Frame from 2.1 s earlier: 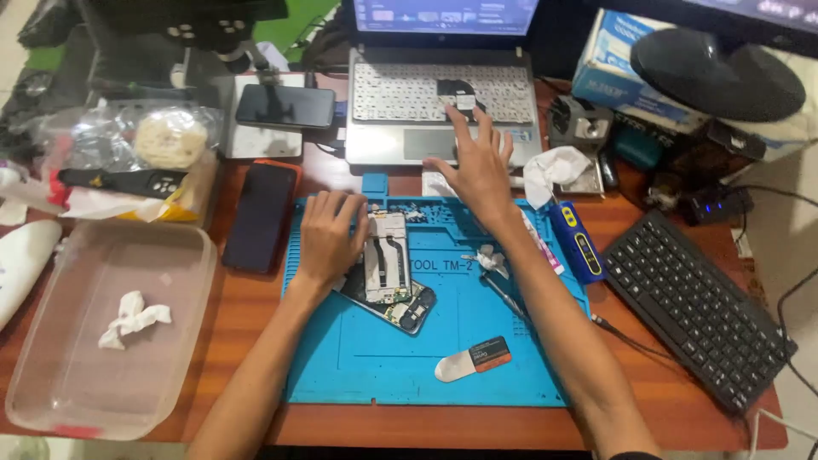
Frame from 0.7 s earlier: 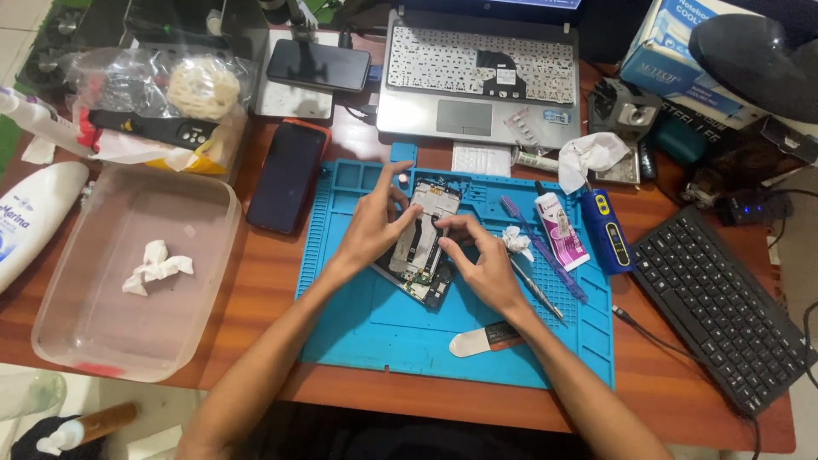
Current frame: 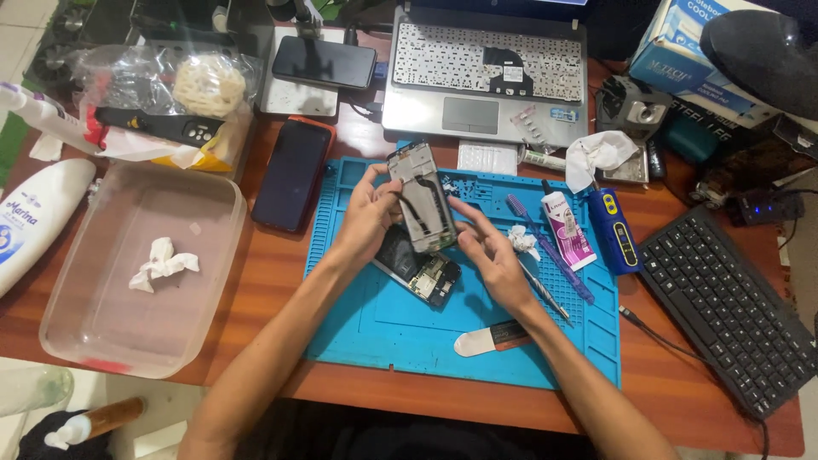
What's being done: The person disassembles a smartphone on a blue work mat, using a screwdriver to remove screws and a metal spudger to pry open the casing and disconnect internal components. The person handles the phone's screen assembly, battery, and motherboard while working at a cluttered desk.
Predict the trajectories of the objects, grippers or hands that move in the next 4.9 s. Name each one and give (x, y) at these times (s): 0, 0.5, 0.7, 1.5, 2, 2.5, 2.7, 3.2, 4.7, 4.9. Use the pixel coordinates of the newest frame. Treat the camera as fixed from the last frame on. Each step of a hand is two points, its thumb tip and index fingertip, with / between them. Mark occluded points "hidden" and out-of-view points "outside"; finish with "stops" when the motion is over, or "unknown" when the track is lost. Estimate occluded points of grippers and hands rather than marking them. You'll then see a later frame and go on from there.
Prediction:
phone screen assembly with flex cables: (422, 198) (386, 158) (370, 151) (411, 199) (422, 198) (431, 195) (430, 189) (424, 182) (410, 167) (408, 166)
phone back housing with motherboard: (415, 266) (415, 266) (406, 259) (458, 223) (460, 225) (455, 231) stops
black phone battery: (401, 257) (401, 257) (398, 252) (454, 213) (457, 214) stops
small black phone speaker cover: (445, 285) hidden hidden hidden (463, 270) (464, 271) (464, 271) (457, 272) (448, 289) (447, 290)
left hand: (398, 182)/(400, 173) (357, 154)/(346, 146) (341, 148)/(329, 141) (389, 175)/(391, 164) (418, 170)/(405, 150) (423, 186)/(421, 161) (424, 194)/(415, 153) (420, 193)/(407, 150) (431, 220)/(387, 144) (432, 219)/(382, 144)
right hand: (459, 235)/(449, 198) (409, 298)/(423, 225) (411, 295)/(418, 235) (444, 255)/(469, 222) (461, 263)/(472, 231) (480, 259)/(477, 243) (495, 249)/(490, 237) (474, 277)/(470, 264) (463, 290)/(463, 288) (462, 290)/(462, 288)

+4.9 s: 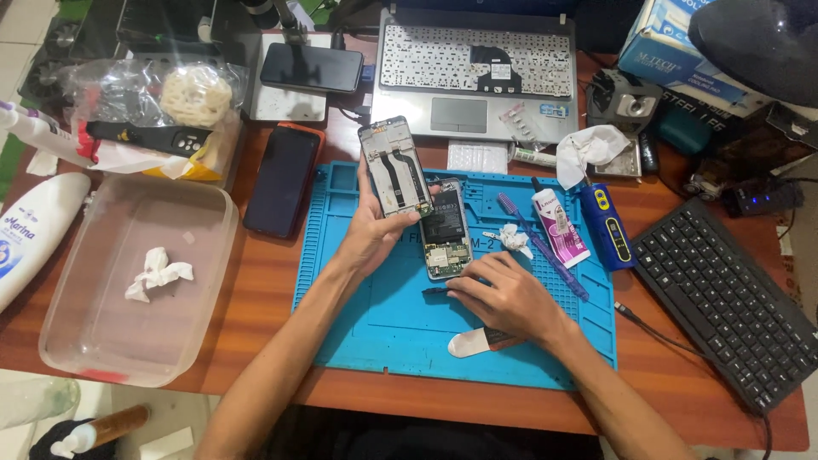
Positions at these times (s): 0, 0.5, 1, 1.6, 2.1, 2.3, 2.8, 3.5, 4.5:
phone screen assembly with flex cables: (395, 169) (395, 167) (401, 171) (408, 174) (435, 198) (445, 208) stops
small black phone speaker cover: (437, 291) (436, 291) (439, 280) (443, 277) (448, 252) (447, 255) (442, 261) (449, 260) (454, 258)
left hand: (420, 221)/(368, 147) (419, 217)/(376, 148) (422, 219)/(388, 151) (425, 226)/(396, 155) (421, 239)/(426, 171) (417, 256)/(442, 183) (420, 265)/(448, 190) (437, 266)/(443, 186) (445, 265)/(446, 183)
right hand: (453, 291)/(453, 289) (452, 292)/(452, 290) (460, 288)/(446, 280) (459, 285)/(451, 279) (470, 269)/(464, 259) (467, 267)/(459, 258) (461, 271)/(453, 262) (466, 267)/(460, 255) (486, 264)/(462, 261)

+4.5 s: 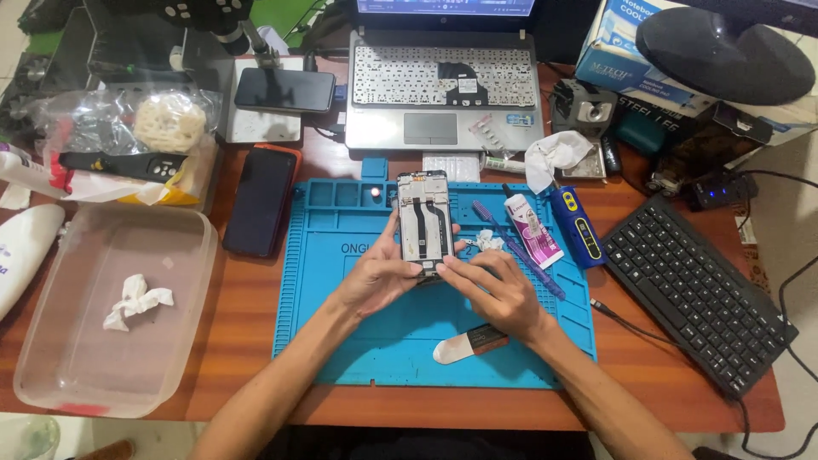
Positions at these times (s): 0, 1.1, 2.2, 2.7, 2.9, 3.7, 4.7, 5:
phone screen assembly with flex cables: (424, 221) (359, 173) (361, 172) (334, 160) (339, 162) (356, 171) stops
phone back housing with motherboard: (423, 240) (423, 240) (423, 240) (416, 236) (421, 249) (434, 264) (425, 264) (425, 265)
black phone battery: (421, 229) (421, 229) (421, 229) (413, 229) (417, 243) (426, 263) stops
small black phone speaker cover: (429, 266) (383, 216) (374, 218) (354, 204) (359, 206) (370, 214) stops
left hand: (423, 273)/(419, 194) (372, 226)/(347, 168) (366, 222)/(347, 168) (344, 209)/(316, 163) (347, 210)/(320, 164) (360, 220)/(338, 169) (364, 221)/(345, 168) (365, 220)/(343, 164)
right hand: (463, 269)/(439, 268) (495, 275)/(497, 273) (427, 279)/(440, 238) (408, 272)/(428, 213) (433, 289)/(432, 224) (437, 283)/(442, 248) (425, 281)/(415, 257) (430, 275)/(418, 262)

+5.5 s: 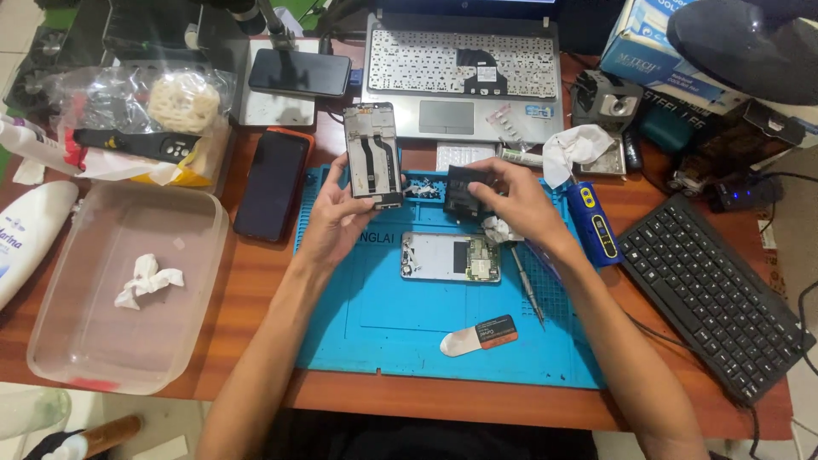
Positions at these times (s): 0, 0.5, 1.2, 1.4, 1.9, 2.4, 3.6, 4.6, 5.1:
phone screen assembly with flex cables: (373, 155) (378, 152) (403, 153) (403, 166) (379, 172) (370, 179) (350, 224) (408, 290) (408, 289)
small black phone speaker cover: (385, 199) (388, 199) (378, 198) (359, 196) (333, 181) (323, 179) (355, 178) (413, 240) (411, 237)
silver precision screwdriver: (527, 284) (527, 284) (527, 284) (522, 280) (513, 271) (545, 267) (455, 252) (513, 228) (515, 227)
left hand: (377, 206)/(357, 150) (377, 208)/(359, 154) (375, 192)/(365, 141) (364, 181)/(361, 140) (331, 164)/(327, 169) (323, 163)/(327, 163) (352, 178)/(354, 158) (445, 257)/(452, 246) (445, 251)/(446, 243)
right hand: (470, 188)/(465, 167) (472, 184)/(469, 163) (497, 244)/(495, 235) (512, 262)/(515, 251) (521, 295)/(518, 261) (549, 283)/(557, 276) (455, 260)/(451, 246) (513, 231)/(519, 217) (513, 232)/(518, 218)

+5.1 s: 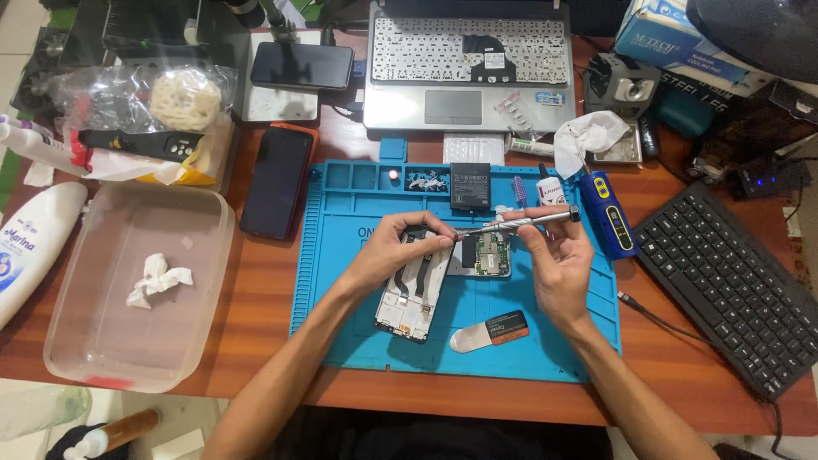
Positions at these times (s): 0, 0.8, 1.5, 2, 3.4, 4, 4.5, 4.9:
small black phone speaker cover: (418, 234) (417, 233) (417, 233) (419, 235) (423, 234) (426, 234) (437, 239) (433, 236)
silver precision screwdriver: (525, 222) (525, 227) (523, 228) (522, 229) (518, 249) (514, 255) (523, 253) (530, 236)
right hand: (524, 227)/(528, 211) (519, 232)/(524, 221) (517, 234)/(522, 223) (518, 237)/(523, 224) (505, 251)/(517, 245) (507, 254)/(515, 251) (511, 252)/(525, 248) (526, 240)/(537, 224)

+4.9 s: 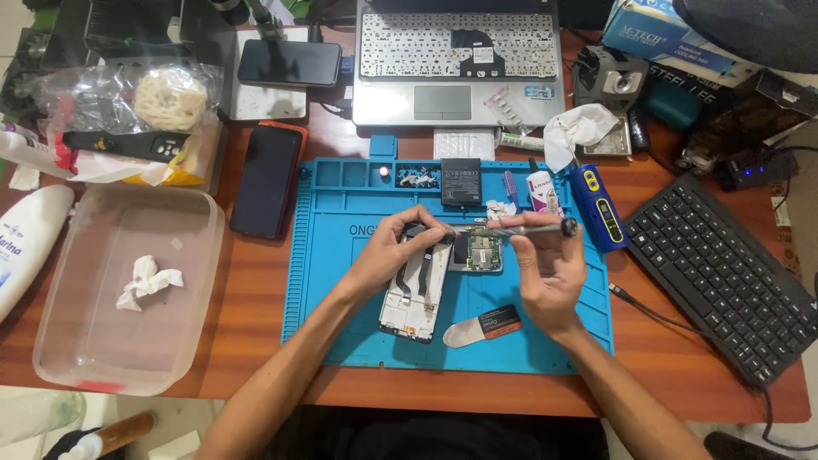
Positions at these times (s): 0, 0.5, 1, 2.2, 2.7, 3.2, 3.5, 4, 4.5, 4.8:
phone screen assembly with flex cables: (417, 285) (419, 290) (418, 292) (426, 300) (424, 296) (424, 294) stops
small black phone speaker cover: (423, 233) (423, 235) (422, 236) (433, 248) (432, 245) stops
silver precision screwdriver: (519, 230) (512, 230) (512, 231) (496, 265) (498, 263) (493, 251) (517, 227) stops
left hand: (449, 236)/(447, 238) (452, 238)/(453, 242) (450, 242)/(451, 243) (460, 250)/(460, 253) (458, 248)/(460, 250) (457, 241)/(460, 245) (453, 243)/(456, 243) (457, 250)/(456, 246) (454, 247)/(456, 244) (460, 256)/(460, 240)
right hand: (516, 235)/(527, 218) (508, 237)/(559, 219) (508, 237)/(557, 221) (493, 273)/(530, 271) (497, 261)/(520, 267) (493, 254)/(511, 248) (542, 229)/(576, 222) (539, 233)/(575, 224) (542, 233)/(578, 228) (546, 232)/(583, 227)

